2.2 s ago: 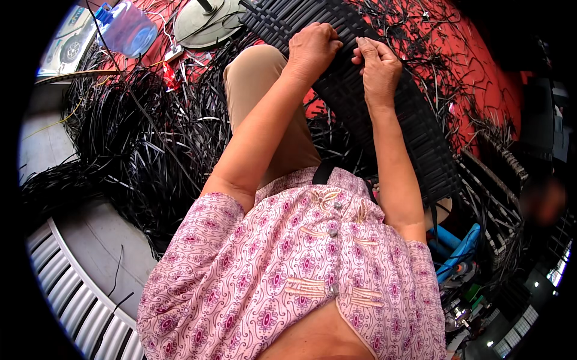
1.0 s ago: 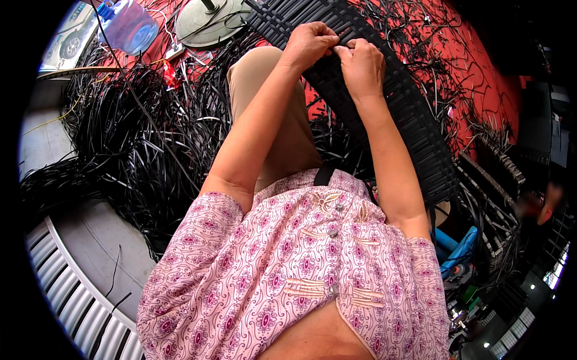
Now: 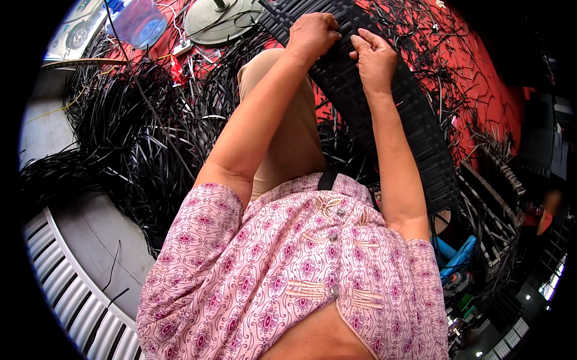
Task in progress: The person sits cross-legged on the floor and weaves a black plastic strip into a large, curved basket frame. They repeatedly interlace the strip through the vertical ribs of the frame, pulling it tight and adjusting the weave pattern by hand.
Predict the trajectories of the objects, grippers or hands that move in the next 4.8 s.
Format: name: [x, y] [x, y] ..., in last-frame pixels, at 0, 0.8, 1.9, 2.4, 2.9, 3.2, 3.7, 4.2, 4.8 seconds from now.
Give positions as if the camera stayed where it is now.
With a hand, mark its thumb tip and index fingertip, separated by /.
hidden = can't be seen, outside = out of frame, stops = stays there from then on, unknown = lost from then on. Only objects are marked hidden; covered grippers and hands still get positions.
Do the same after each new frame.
curved black woven panel: [371, 93] [370, 91] [365, 81] [368, 80] [366, 75] [363, 71] [359, 71] [365, 72] [368, 69]
black plastic strip: [348, 34] [333, 33] [331, 16] [326, 16] [315, 13] outside outside [316, 4] [311, 2]
left hand: [337, 36]/[334, 27] [331, 26]/[329, 25] [323, 18]/[320, 12] [321, 14]/[320, 11] [310, 8]/[308, 11] outside [308, 5]/[305, 7] [307, 2]/[306, 0] [310, 2]/[308, 1]
right hand: [353, 37]/[356, 33] [337, 35]/[344, 31] [336, 17]/[338, 17] [327, 19]/[329, 17] [325, 16]/[335, 10] outside outside [322, 3]/[324, 8] [310, 2]/[319, 7]

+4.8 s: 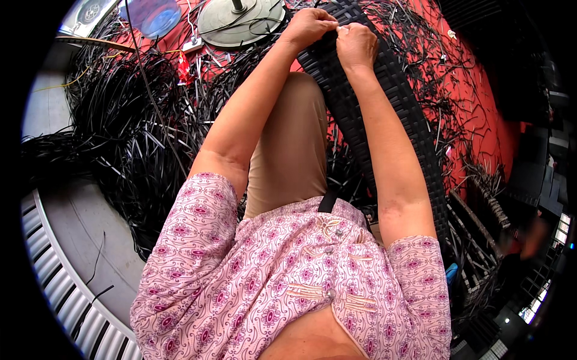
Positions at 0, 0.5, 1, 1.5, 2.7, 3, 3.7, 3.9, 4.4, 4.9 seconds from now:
curved black woven panel: [380, 103] [379, 105] [368, 91] [366, 92] [370, 92] [368, 91] [382, 98] [373, 105] [390, 139] [411, 154]
black plastic strip: [338, 26] [332, 27] [326, 3] [331, 8] [326, 13] [324, 13] hidden hidden hidden hidden
left hand: [337, 25]/[334, 23] [331, 17]/[328, 17] outside [324, 13]/[322, 8] [318, 10]/[318, 10] [323, 10]/[325, 10] [321, 3]/[319, 4] outside/[301, 0] outside/[311, 4] [288, 10]/[293, 13]
right hand: [338, 26]/[345, 33] [334, 32]/[346, 25] [335, 0]/[332, 1] [338, 7]/[339, 10] [330, 15]/[333, 16] [321, 13]/[336, 8] [345, 66]/[358, 46] [425, 164]/[444, 157] [443, 226]/[437, 223] [465, 232]/[452, 229]

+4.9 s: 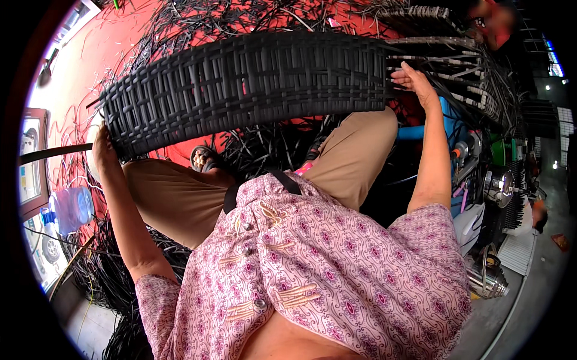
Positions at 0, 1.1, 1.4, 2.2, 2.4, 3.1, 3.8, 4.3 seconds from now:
curved black woven panel: [254, 81] [252, 91] [253, 89] [242, 88] [240, 93] [230, 93] [224, 94] [212, 94]
right hand: [402, 62]/[393, 74] [392, 81]/[390, 78] [390, 81]/[390, 76] [397, 84]/[410, 77] [308, 100]/[315, 85] [296, 94]/[316, 74] [206, 130]/[209, 108] [183, 135]/[181, 116]

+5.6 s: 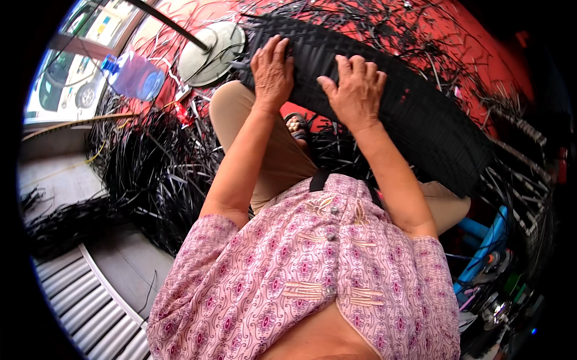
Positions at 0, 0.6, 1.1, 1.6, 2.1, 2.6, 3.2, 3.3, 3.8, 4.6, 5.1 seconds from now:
curved black woven panel: [379, 92] [389, 104] [409, 117] [393, 104] [376, 95] [377, 95] [377, 104] [376, 103] [373, 98] [420, 130] [418, 130]
left hand: [290, 60]/[285, 41] [284, 59]/[281, 39] [279, 56]/[276, 38] [284, 57]/[283, 38] [309, 50]/[295, 29] [262, 53]/[258, 50] [346, 118]/[343, 90] [347, 119]/[342, 90] [387, 125]/[389, 94] [382, 112]/[390, 89] [380, 101]/[385, 79]
right hand: [324, 81]/[342, 61] [396, 122]/[415, 114] [441, 148]/[455, 146] [471, 157]/[477, 156] [483, 160]/[479, 162] [479, 164]/[474, 165] [471, 165]/[467, 165] [471, 165]/[467, 164] [470, 171]/[466, 170] [455, 218]/[464, 219] [375, 252]/[373, 252]

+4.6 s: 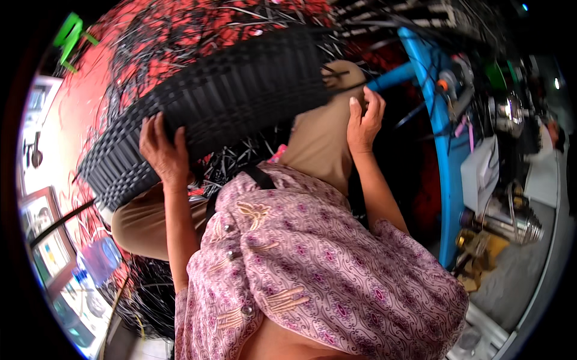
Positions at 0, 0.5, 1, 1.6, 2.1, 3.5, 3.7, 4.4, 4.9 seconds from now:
curved black woven panel: [203, 103] [196, 100] [177, 104] [178, 108] [181, 108] [192, 104] stops
black plastic strip: hidden hidden hidden hidden hidden hidden hidden [286, 166] [262, 155]
left hand: [178, 127]/[159, 113] [168, 125]/[151, 112] [155, 132]/[139, 119] [153, 134]/[137, 121] [155, 132]/[140, 120] [160, 128]/[146, 116] [179, 117]/[168, 104] [246, 179]/[247, 176] [228, 160]/[225, 156]
right hand: [354, 99]/[365, 89] [356, 179]/[357, 180] [380, 138]/[379, 139] [379, 142]/[381, 139] [379, 142]/[378, 138] [403, 147]/[406, 149] [386, 166]/[384, 172] [357, 174]/[353, 155] [290, 153]/[290, 152]

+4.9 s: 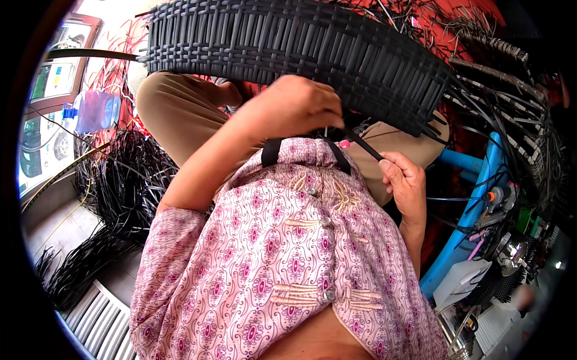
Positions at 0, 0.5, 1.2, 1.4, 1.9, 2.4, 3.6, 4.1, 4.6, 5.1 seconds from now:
curved black woven panel: [307, 49] [307, 49] [307, 49] [307, 49] [307, 49] [307, 49] [307, 49] [307, 49] [279, 59] [281, 60]
black plastic strip: [362, 144] [342, 125] [341, 136] [340, 136] [341, 134] [446, 103] [405, 134] [415, 130] [400, 131] [396, 130]
left hand: [336, 125]/[334, 118] [297, 95]/[301, 89] [324, 115]/[322, 114] [323, 114]/[319, 108] [323, 114]/[325, 106] [300, 91]/[299, 54] [394, 119]/[404, 106] [400, 113]/[398, 109] [381, 121]/[368, 110] [378, 119]/[368, 109]
right hand: [382, 161]/[377, 158] [378, 151]/[373, 145] [352, 150]/[347, 140] [348, 152]/[348, 141] [353, 148]/[351, 140] [440, 110]/[434, 107] [413, 148]/[406, 144] [422, 144]/[418, 139] [406, 141]/[403, 139] [402, 138]/[400, 136]

